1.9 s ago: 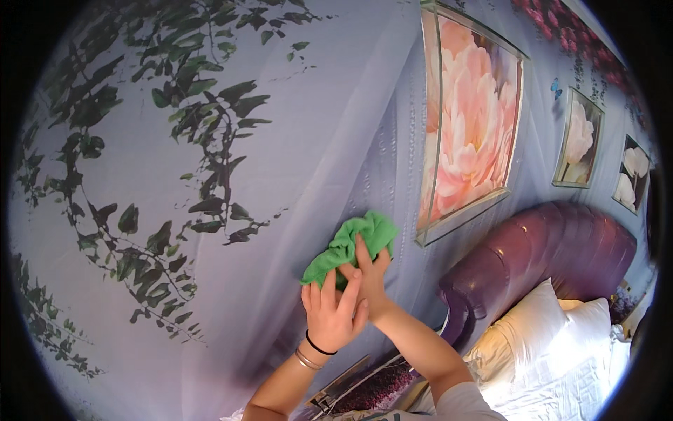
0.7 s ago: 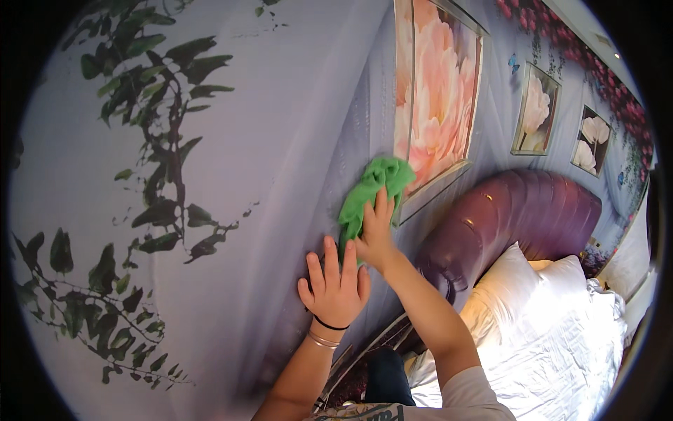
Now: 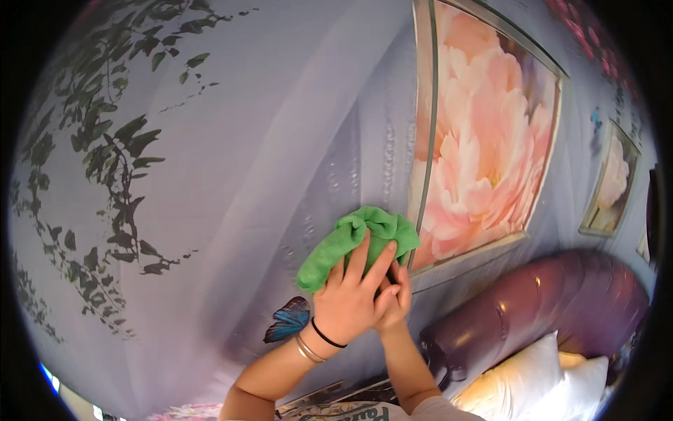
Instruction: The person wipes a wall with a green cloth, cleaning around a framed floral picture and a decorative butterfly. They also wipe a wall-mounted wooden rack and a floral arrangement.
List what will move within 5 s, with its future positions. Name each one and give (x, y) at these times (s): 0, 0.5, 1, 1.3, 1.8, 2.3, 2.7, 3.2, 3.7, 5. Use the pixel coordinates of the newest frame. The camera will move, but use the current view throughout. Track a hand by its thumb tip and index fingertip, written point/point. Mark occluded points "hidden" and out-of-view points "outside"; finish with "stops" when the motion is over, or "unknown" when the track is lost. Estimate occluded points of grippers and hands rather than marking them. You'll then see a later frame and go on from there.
green cloth: (355, 242) (356, 99) (353, 196) (189, 190) (356, 127) (171, 305) (271, 285) (319, 298) (221, 342) (372, 281)
left hand: (394, 286)/(391, 249) (398, 121)/(412, 83) (396, 225)/(398, 185) (221, 180)/(168, 132) (406, 163)/(413, 107) (213, 294)/(171, 271) (325, 296)/(311, 272) (298, 344)/(297, 321) (204, 377)/(193, 359) (283, 361)/(280, 339)
right hand: (367, 286)/(377, 272) (382, 310)/(391, 287) (373, 317)/(378, 293) (348, 318)/(351, 295) (357, 306)/(358, 280) (335, 319)/(332, 298) (341, 344)/(343, 320) (292, 322)/(314, 287) (199, 364)/(194, 345) (334, 287)/(375, 267)

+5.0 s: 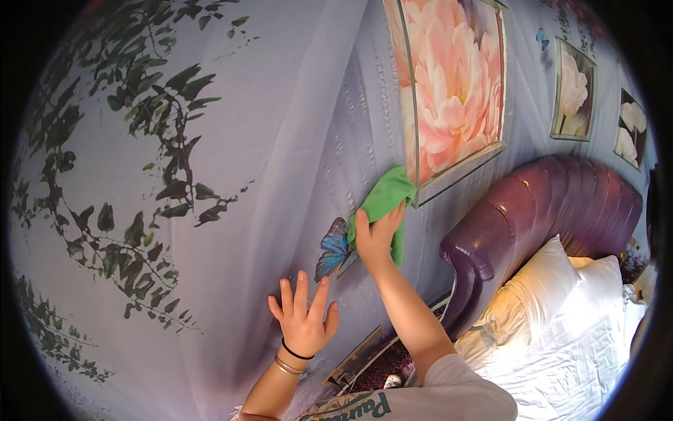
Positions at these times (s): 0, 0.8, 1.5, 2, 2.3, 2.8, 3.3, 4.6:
green cloth: (385, 202) (294, 260) (226, 227) (180, 205) (315, 65) (144, 208) (86, 258) (133, 241)
left hand: (330, 304)/(323, 280) (324, 310)/(311, 287) (294, 316)/(280, 296) (286, 311)/(264, 286) (283, 316)/(259, 292) (276, 328)/(252, 308) (223, 361)/(187, 346) (187, 234)/(143, 191)
right hand: (353, 218)/(383, 190) (277, 294)/(272, 266) (222, 286)/(203, 255) (175, 271)/(160, 228) (277, 67)/(319, 37) (145, 278)/(127, 238) (103, 325)/(76, 298) (239, 307)/(234, 274)

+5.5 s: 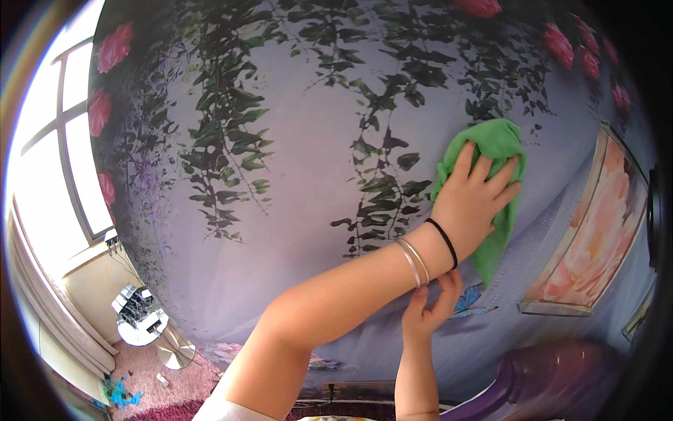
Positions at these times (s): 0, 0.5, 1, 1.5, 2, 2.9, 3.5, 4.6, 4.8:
green cloth: (484, 179) (228, 151) (331, 154) (148, 177) (167, 221) (195, 308) (192, 278) (237, 326) (240, 316)
left hand: (491, 221)/(516, 182) (274, 170)/(243, 114) (366, 201)/(363, 138) (185, 180)/(147, 137) (207, 245)/(181, 203) (223, 319)/(198, 296) (221, 288)/(204, 268) (213, 348)/(219, 341) (200, 344)/(197, 328)
right hand: (420, 285)/(434, 269) (391, 287)/(404, 269) (335, 276)/(356, 253) (300, 270)/(319, 250) (297, 272)/(316, 252) (269, 306)/(280, 287) (270, 322)/(276, 304) (216, 334)/(231, 319) (218, 307)/(245, 295)

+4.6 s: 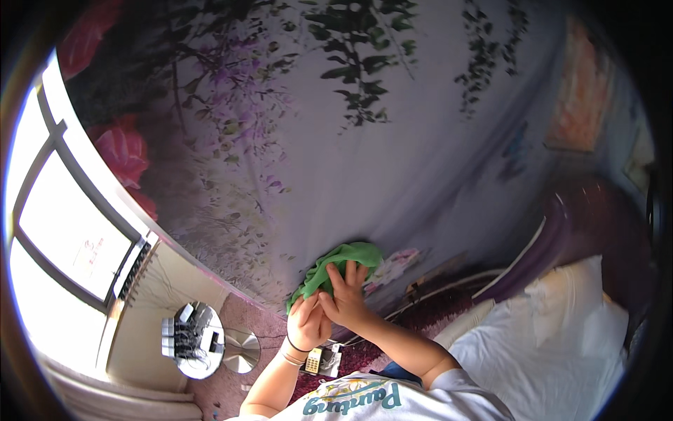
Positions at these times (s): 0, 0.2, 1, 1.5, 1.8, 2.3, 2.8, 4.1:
green cloth: (334, 268) (339, 252) (418, 151) (429, 171) (480, 144) (468, 163) (404, 240) (365, 278)
left hand: (322, 312)/(325, 298) (310, 318)/(302, 300) (352, 264)/(338, 237) (369, 245)/(358, 219) unknown
right hand: (318, 293)/(326, 264) (306, 261)/(333, 225) (376, 141)/(408, 100) (389, 186)/(404, 147) (467, 119)/(492, 106) (454, 146)/(479, 129) (370, 252)/(390, 223) (339, 289)/(360, 268)

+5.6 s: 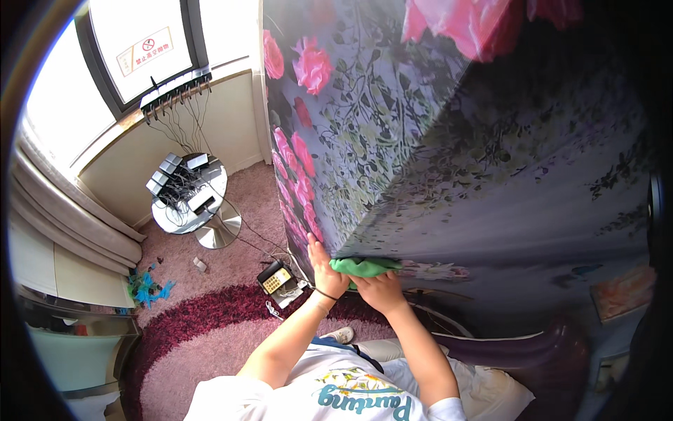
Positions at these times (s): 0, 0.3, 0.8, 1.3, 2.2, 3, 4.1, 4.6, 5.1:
green cloth: (363, 268) (385, 247) (358, 265) (388, 260) (437, 257) (463, 263) (469, 279) (494, 283) (524, 279)
left hand: (347, 260)/(315, 241) (369, 245)/(348, 231) (325, 275)/(342, 267) (344, 266)/(364, 256) (395, 269)/(413, 250) (422, 271)/(445, 256) (437, 289)/(459, 279) (464, 292)/(485, 281) (493, 292)/(513, 279)
right hand: (356, 281)/(350, 269) (376, 256)/(386, 240) (353, 279)/(369, 263) (359, 256)/(385, 246) (417, 260)/(442, 255) (456, 263)/(470, 254) (462, 277)/(482, 277) (490, 279)/(505, 280) (519, 275)/(536, 273)

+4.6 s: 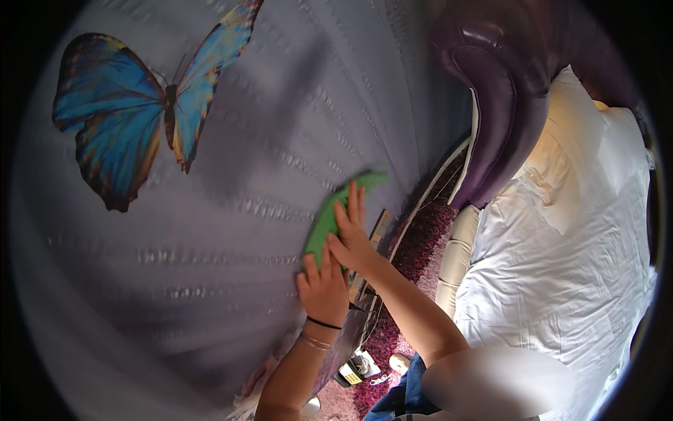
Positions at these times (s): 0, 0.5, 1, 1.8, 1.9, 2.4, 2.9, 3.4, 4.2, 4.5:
green cloth: (334, 216) (321, 166) (368, 226) (373, 238) (367, 251) (351, 297) (356, 281) (352, 273) (368, 257) (387, 217)
left hand: (344, 273)/(325, 245) (342, 237)/(312, 207) (364, 265)/(362, 243) (359, 277)/(361, 259) (352, 293)/(354, 275) (340, 336)/(339, 321) (347, 324)/(348, 306) (340, 343)/(334, 324) (352, 326)/(348, 305) (356, 314)/(351, 293)
right hand: (321, 234)/(326, 200) (301, 196)/(297, 150) (363, 234)/(374, 214) (366, 246)/(375, 227) (359, 262)/(368, 242) (343, 310)/(348, 289) (346, 297)/(353, 275) (326, 288)/(336, 263) (356, 274)/(361, 250) (377, 227)/(383, 206)

